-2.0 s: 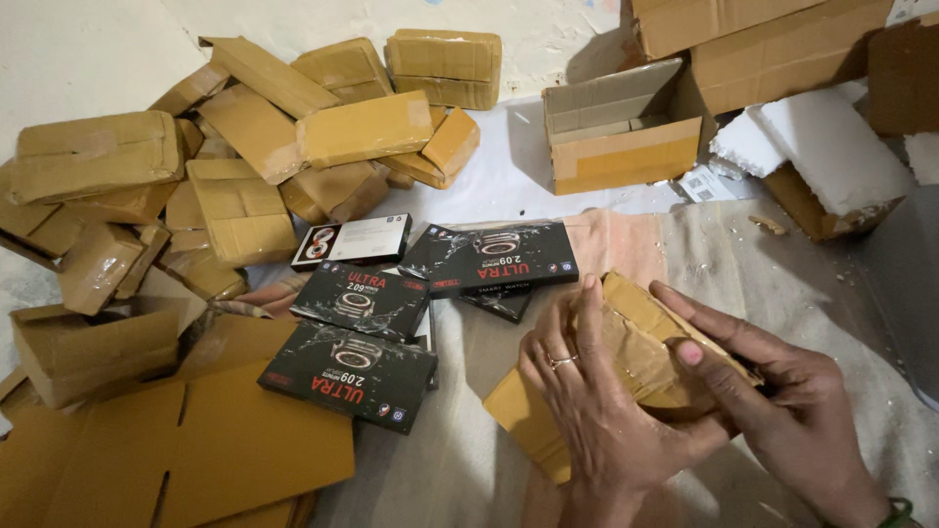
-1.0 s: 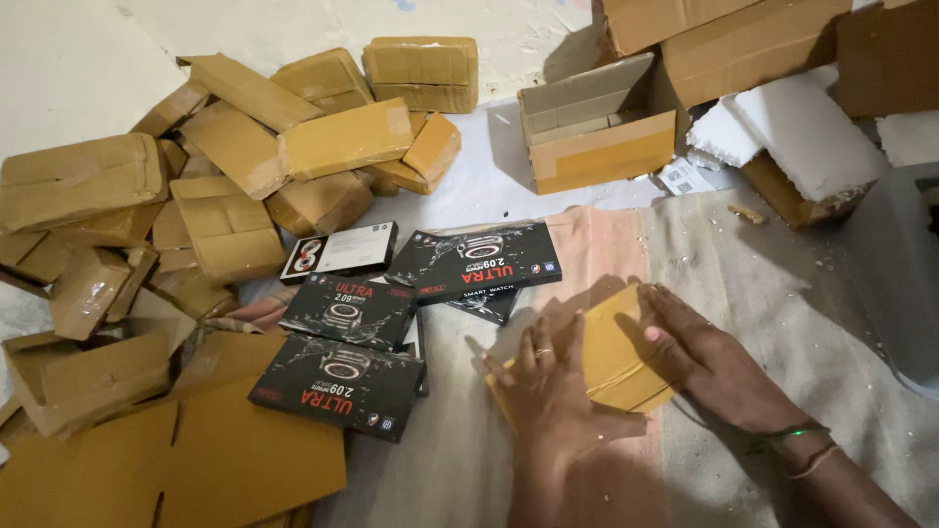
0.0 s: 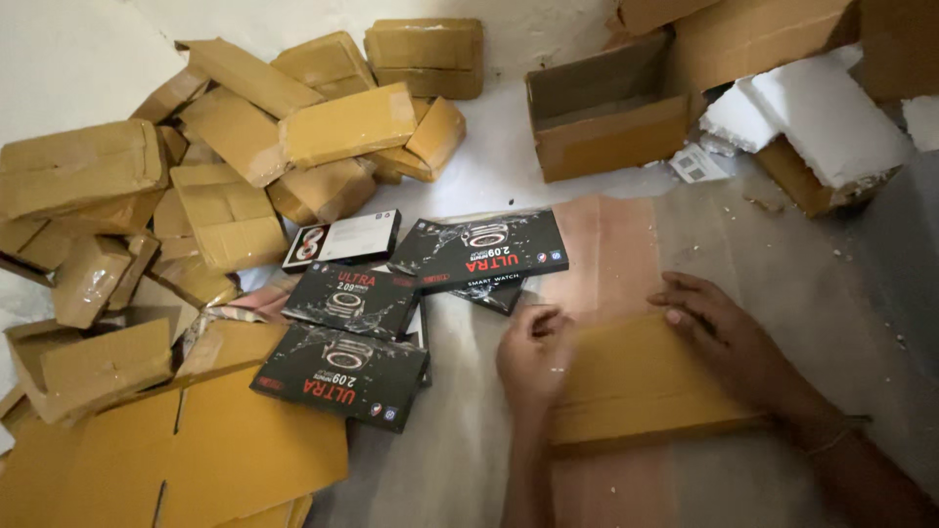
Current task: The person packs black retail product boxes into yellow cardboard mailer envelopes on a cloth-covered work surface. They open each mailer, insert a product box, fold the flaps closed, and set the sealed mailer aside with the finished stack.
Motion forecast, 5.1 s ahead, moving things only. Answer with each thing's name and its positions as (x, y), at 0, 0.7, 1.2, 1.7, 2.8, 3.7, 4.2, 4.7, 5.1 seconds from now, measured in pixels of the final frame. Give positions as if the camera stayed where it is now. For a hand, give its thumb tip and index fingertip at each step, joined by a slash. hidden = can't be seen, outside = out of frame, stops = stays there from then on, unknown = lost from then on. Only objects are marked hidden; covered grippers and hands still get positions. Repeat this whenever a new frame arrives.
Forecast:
yellow cardboard mailer box: (653, 381) (631, 366) (614, 360) (620, 368) (662, 359) (659, 359) (639, 364) (660, 364) (655, 355)
left hand: (559, 320)/(552, 312) (684, 344)/(659, 282) (690, 351)/(641, 286) (694, 361)/(666, 296) (533, 329)/(526, 308) (696, 398)/(597, 300) (774, 414)/(688, 274) (636, 397)/(571, 303) (671, 394)/(577, 304)
right hand: (671, 317)/(656, 304) (671, 289)/(658, 266) (680, 330)/(664, 282) (683, 334)/(673, 287) (721, 320)/(735, 284) (702, 315)/(694, 295) (703, 285)/(670, 275) (705, 298)/(682, 299) (710, 292)/(688, 292)

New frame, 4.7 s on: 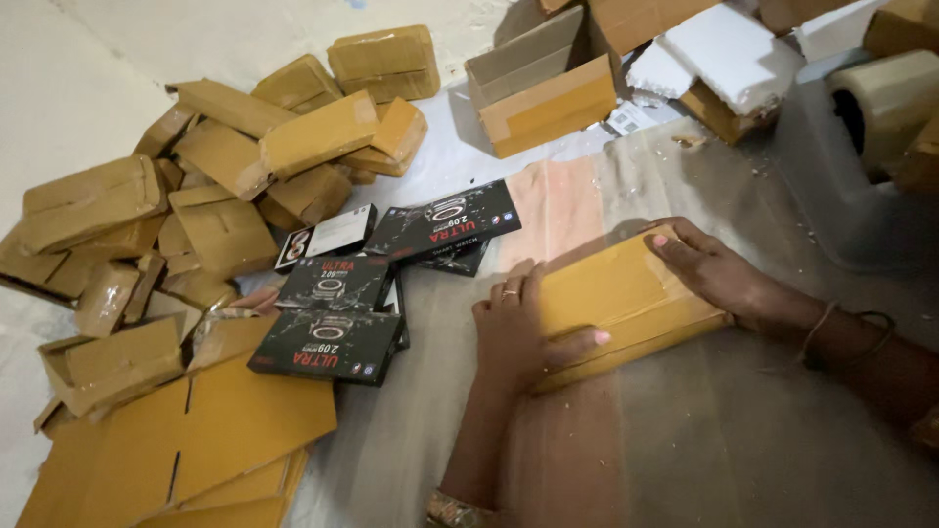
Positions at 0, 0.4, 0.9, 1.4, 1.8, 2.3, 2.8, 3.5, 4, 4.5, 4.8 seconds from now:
yellow cardboard mailer box: (624, 308) (621, 302) (615, 313) (635, 300) (632, 300) (619, 308) (628, 305) (624, 280) (639, 285) (628, 287) (628, 293)
left hand: (603, 339)/(536, 264) (635, 332)/(543, 265) (743, 337)/(653, 226) (631, 376)/(542, 266) (640, 376)/(543, 276) (755, 338)/(671, 219) (651, 311)/(560, 258) (512, 276)/(533, 312) (551, 294)/(555, 292) (672, 245)/(644, 243) (724, 225)/(693, 218)
right hand: (655, 241)/(639, 247) (664, 236)/(647, 242) (669, 233)/(644, 235) (668, 232)/(648, 241) (671, 230)/(653, 239) (687, 220)/(658, 225) (665, 241)/(650, 245) (735, 181)/(688, 183) (729, 221)/(709, 239) (716, 224)/(700, 243) (712, 223)/(693, 232)

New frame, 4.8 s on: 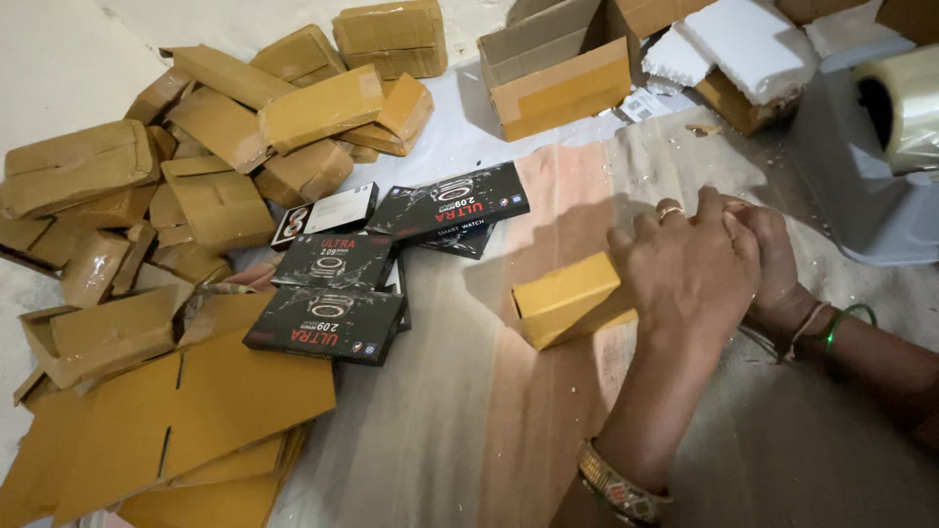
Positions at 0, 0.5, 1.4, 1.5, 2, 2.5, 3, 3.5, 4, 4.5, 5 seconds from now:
yellow cardboard mailer box: (634, 282) (643, 277) (634, 271) (648, 274) (639, 290) (629, 291) (625, 297) stops
left hand: (738, 215)/(704, 207) (582, 254)/(573, 260) (540, 268)/(544, 233) (581, 295)/(581, 244) (695, 347)/(622, 245) (744, 288)/(670, 182) (679, 337)/(592, 233) (619, 383)/(542, 274) (712, 309)/(628, 211) (734, 286)/(660, 188) (671, 338)/(584, 239)
right hand: (721, 214)/(701, 223) (733, 217)/(702, 232) (711, 207)/(677, 212) (721, 223)/(702, 214) (712, 224)/(676, 203) (697, 224)/(663, 208) (692, 231)/(660, 211) stops

